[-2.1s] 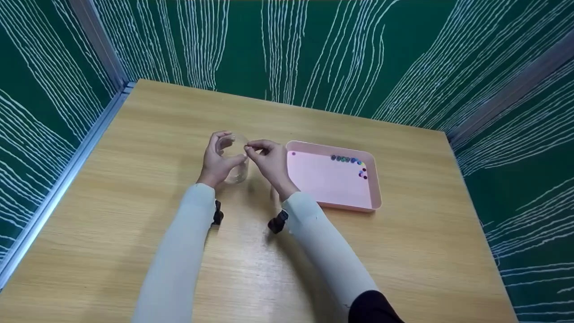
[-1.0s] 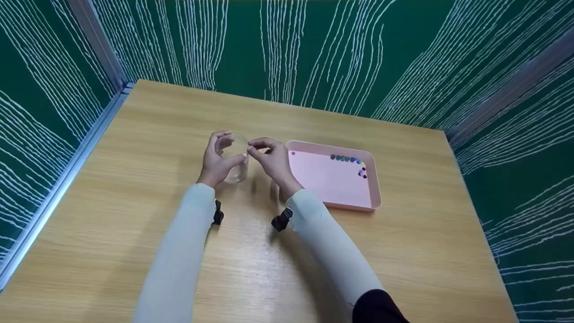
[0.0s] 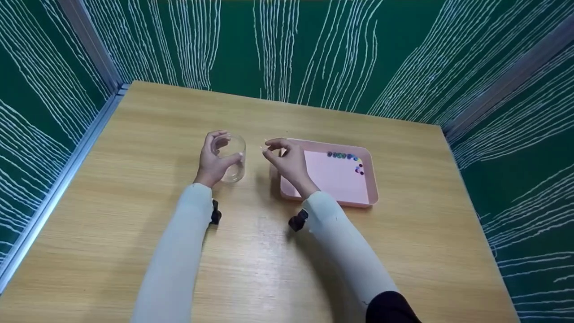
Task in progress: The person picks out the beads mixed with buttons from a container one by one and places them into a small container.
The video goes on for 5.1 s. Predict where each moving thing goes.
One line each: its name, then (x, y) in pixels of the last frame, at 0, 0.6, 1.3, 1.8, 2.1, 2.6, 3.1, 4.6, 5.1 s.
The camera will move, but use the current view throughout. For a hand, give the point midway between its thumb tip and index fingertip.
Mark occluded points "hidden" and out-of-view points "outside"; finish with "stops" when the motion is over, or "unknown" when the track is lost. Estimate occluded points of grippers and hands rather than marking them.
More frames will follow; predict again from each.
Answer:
right hand: (276, 146) (291, 146) (303, 145) (317, 146) (324, 147) (335, 148) (343, 150) (355, 152) (352, 155)

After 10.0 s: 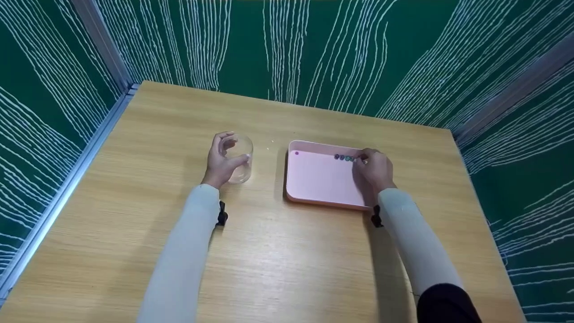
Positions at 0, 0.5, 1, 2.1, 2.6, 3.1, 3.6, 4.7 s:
blue glass bead: (354, 159) (352, 159) (348, 158) (338, 156) (333, 155) (327, 154) (322, 152) (307, 151)
right hand: (369, 157) (366, 157) (359, 156) (349, 154) (344, 154) (338, 152) (331, 151) (317, 149)

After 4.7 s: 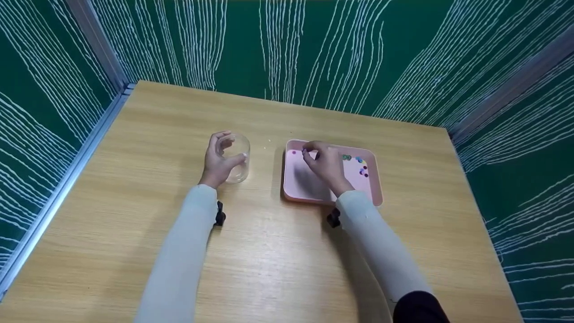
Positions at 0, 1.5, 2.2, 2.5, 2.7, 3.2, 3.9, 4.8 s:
blue glass bead: (304, 150) (283, 149) (268, 148) (262, 148) (258, 149) (250, 149) (247, 147) (246, 147)
right hand: (314, 148) (294, 147) (279, 146) (273, 146) (269, 146) (261, 145) stops

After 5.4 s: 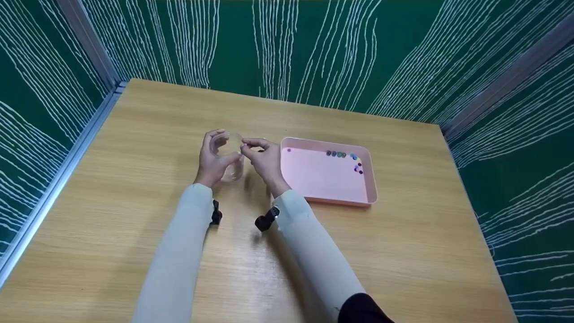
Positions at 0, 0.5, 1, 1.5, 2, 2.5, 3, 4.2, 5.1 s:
right hand: (254, 141) (254, 142) (254, 142) (254, 142) (262, 141) (267, 142) (271, 144) (284, 144) (295, 144)

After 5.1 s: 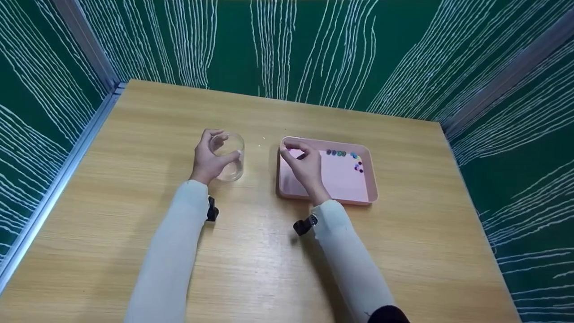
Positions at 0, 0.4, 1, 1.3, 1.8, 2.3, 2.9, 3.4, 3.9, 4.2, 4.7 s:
right hand: (295, 144) (303, 145) (312, 146) (319, 144) (327, 144) (336, 144) (346, 145) (350, 144) (354, 148) stops

